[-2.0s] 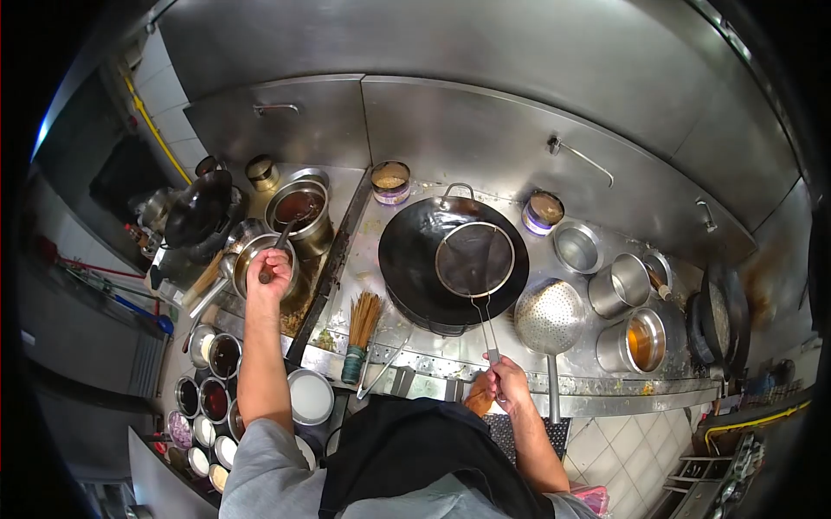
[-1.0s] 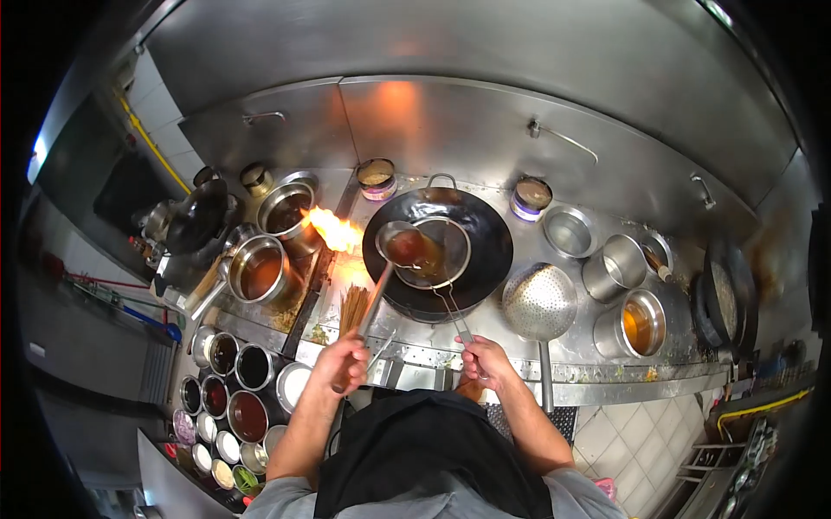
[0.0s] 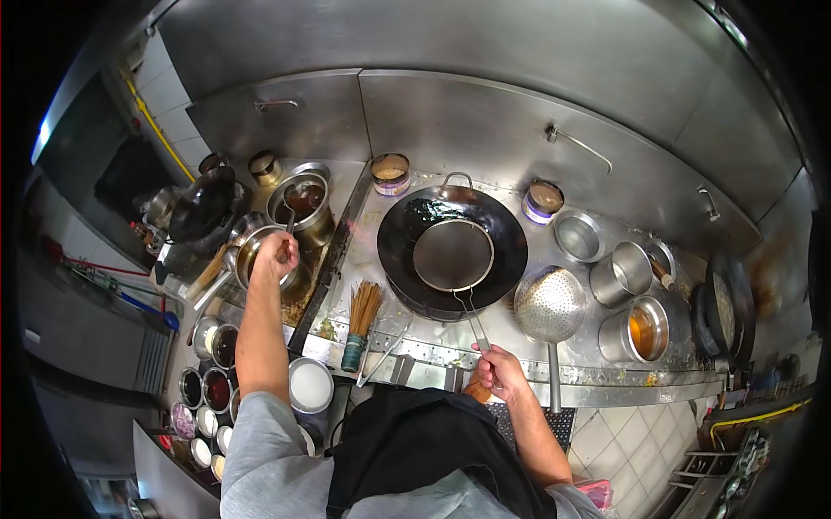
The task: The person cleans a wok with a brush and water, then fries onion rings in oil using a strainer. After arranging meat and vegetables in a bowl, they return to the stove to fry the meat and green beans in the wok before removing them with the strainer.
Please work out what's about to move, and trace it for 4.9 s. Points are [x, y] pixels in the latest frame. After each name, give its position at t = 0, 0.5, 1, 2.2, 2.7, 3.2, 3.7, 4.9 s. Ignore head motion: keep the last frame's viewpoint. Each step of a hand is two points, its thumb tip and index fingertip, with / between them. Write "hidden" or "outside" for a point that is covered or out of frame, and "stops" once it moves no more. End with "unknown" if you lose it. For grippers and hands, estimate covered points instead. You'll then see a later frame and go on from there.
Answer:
steel ladle with wooden handle: [291, 223] [289, 224] [342, 260] [288, 223] [291, 223] [308, 241] [401, 289] [290, 221]
left hand: [290, 242]/[289, 241] [269, 238]/[269, 239] [311, 296]/[311, 300] [295, 251]/[295, 245] [273, 231]/[273, 233] [282, 273]/[280, 276] [377, 355]/[382, 333] [274, 223]/[273, 224]

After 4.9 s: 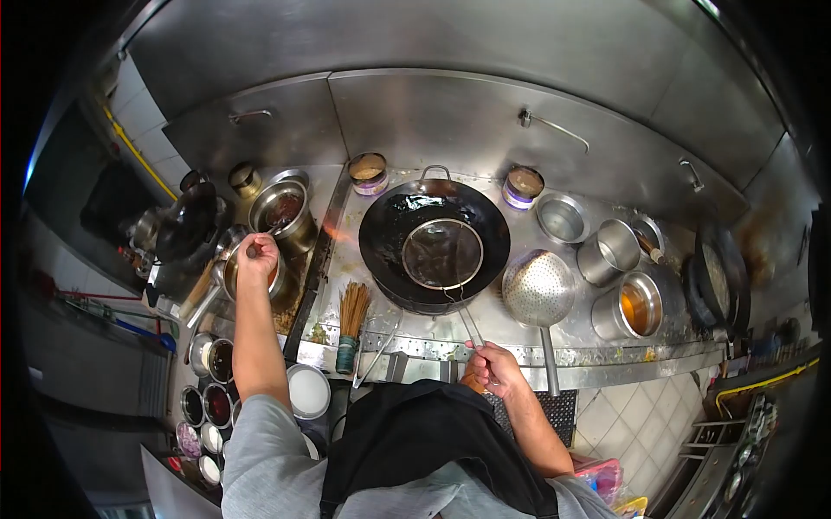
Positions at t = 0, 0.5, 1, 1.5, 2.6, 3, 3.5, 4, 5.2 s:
steel ladle with wooden handle: [270, 230] [269, 234] [366, 286] [341, 256] [270, 234] [276, 238] [369, 285] [319, 254] [273, 226]
fine wire mesh strainer: [443, 257] [434, 254] [427, 254] [438, 249] [446, 252] [429, 248] [421, 250] [435, 246] [449, 248]
left hand: [255, 233]/[254, 235] [246, 261]/[247, 262] [332, 336]/[334, 333] [332, 339]/[322, 303] [250, 242]/[251, 243] [253, 265]/[256, 264] [336, 338]/[338, 335] [315, 330]/[302, 296] [245, 242]/[248, 242]
right hand: [479, 349]/[470, 345] [476, 346]/[466, 343] [466, 342]/[458, 340] [474, 343]/[466, 339] [487, 351]/[476, 345] [472, 344]/[462, 339] [463, 343]/[454, 338] [471, 343]/[462, 337] [483, 346]/[474, 342]

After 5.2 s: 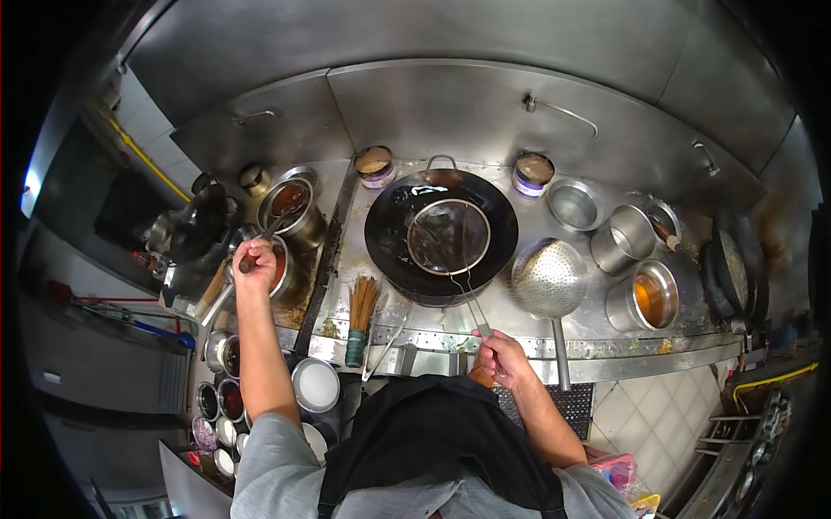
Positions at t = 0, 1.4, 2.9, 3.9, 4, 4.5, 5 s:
steel ladle with wooden handle: [274, 224] [267, 232] [352, 274] [373, 280] [374, 279] [403, 269] [606, 292]
fine wire mesh strainer: [449, 239] [453, 237] [430, 242] [302, 200] [292, 206] [284, 197] [284, 197]
left hand: [248, 242]/[250, 242] [276, 270]/[277, 265] [321, 319]/[326, 311] [366, 371]/[367, 345] [367, 373]/[372, 349] [385, 362]/[382, 338] [546, 358]/[557, 327]
right hand: [486, 339]/[477, 335] [483, 337]/[474, 331] [470, 337]/[460, 333] [310, 274]/[308, 273] [293, 267]/[294, 272] [349, 355]/[343, 327] [528, 490]/[525, 493]

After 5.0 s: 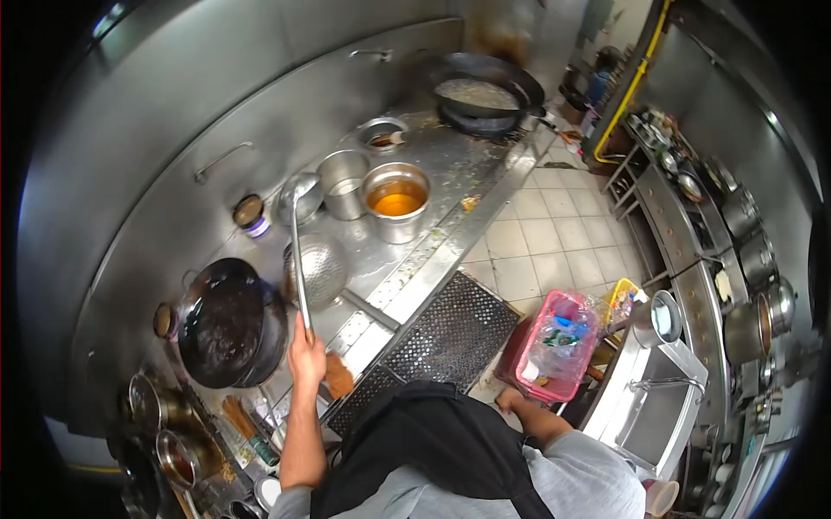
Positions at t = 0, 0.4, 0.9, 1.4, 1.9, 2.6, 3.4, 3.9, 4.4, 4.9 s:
steel ladle with wooden handle: [296, 253] [398, 203] [392, 222] stops
left hand: [317, 337]/[297, 311] [396, 253]/[384, 230] [402, 354]/[397, 344] [397, 506]/[396, 505] [445, 492]/[450, 492] [503, 480]/[501, 480] unknown
right hand: [496, 406]/[500, 410] [518, 412]/[517, 413] [510, 377]/[509, 381] [430, 384]/[437, 389] [383, 411]/[384, 413] [399, 426]/[398, 425] unknown

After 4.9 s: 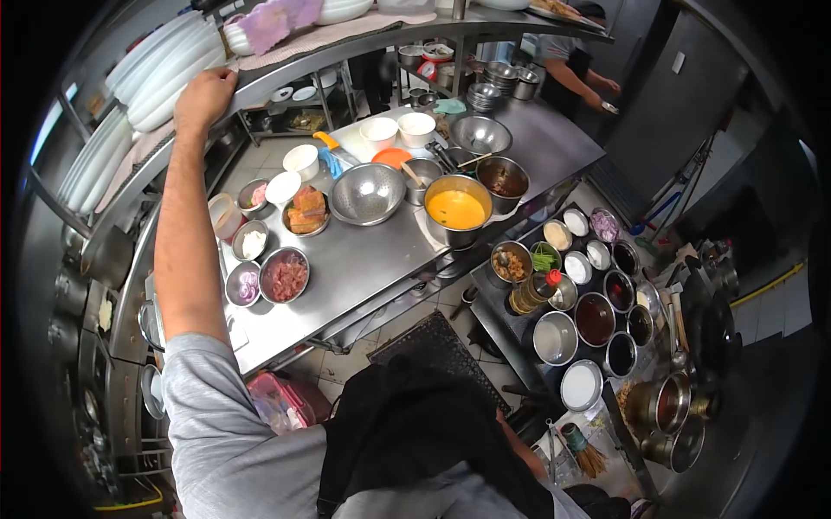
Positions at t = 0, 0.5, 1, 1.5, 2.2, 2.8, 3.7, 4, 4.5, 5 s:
small steel bowl: [245, 284] [245, 284] [245, 284] [240, 286] [437, 321] [569, 518] [558, 412] [381, 286] [342, 244] hidden
sliced red onion rings: [248, 287] [248, 287] [248, 287] [244, 290] [432, 317] [556, 485] outside stops
left hand: [232, 74]/[228, 75] [232, 75]/[228, 76] [216, 228]/[216, 230] [229, 298]/[227, 305] [418, 303]/[419, 300] [582, 506]/[582, 501] [547, 384]/[555, 379] [363, 268]/[370, 262] [353, 222]/[354, 217] [520, 404]/[523, 406]
right hand: [474, 419]/[478, 416] [476, 424]/[481, 424] [474, 420]/[478, 420] [459, 386]/[463, 385] [453, 352]/[468, 337] [571, 513]/[580, 516] [477, 435]/[484, 424] [442, 405]/[444, 402] [451, 404]/[452, 404] [403, 467]/[403, 466]

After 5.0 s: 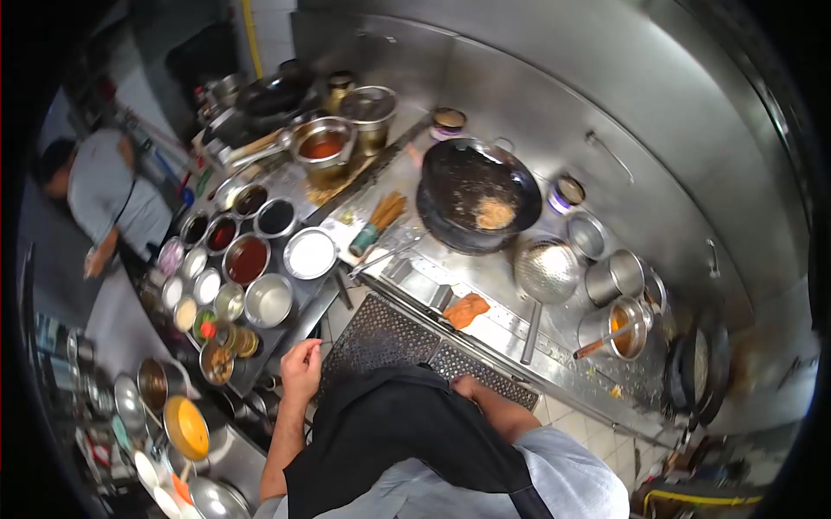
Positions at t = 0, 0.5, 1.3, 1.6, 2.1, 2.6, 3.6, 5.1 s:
fine wire mesh strainer: [367, 105] [367, 105] [400, 106] [452, 154] [486, 163] [490, 170] [444, 172] [485, 156]
sliced red onion rings: [493, 213] [493, 213] [493, 213] [493, 213] [498, 198] [497, 205] [483, 203] [507, 197]
left hand: [316, 347]/[317, 343] [347, 228]/[350, 227] [364, 164]/[368, 152] [378, 198]/[386, 182] [424, 197]/[436, 186] [397, 190]/[410, 179] [380, 178]/[389, 166] [403, 206]/[417, 188]
right hand: [450, 387]/[450, 385] [476, 410]/[475, 412] [418, 407]/[425, 413] [428, 399]/[433, 401] [434, 427]/[435, 427] [444, 417]/[442, 417] [450, 416]/[447, 415] [451, 427]/[444, 432]

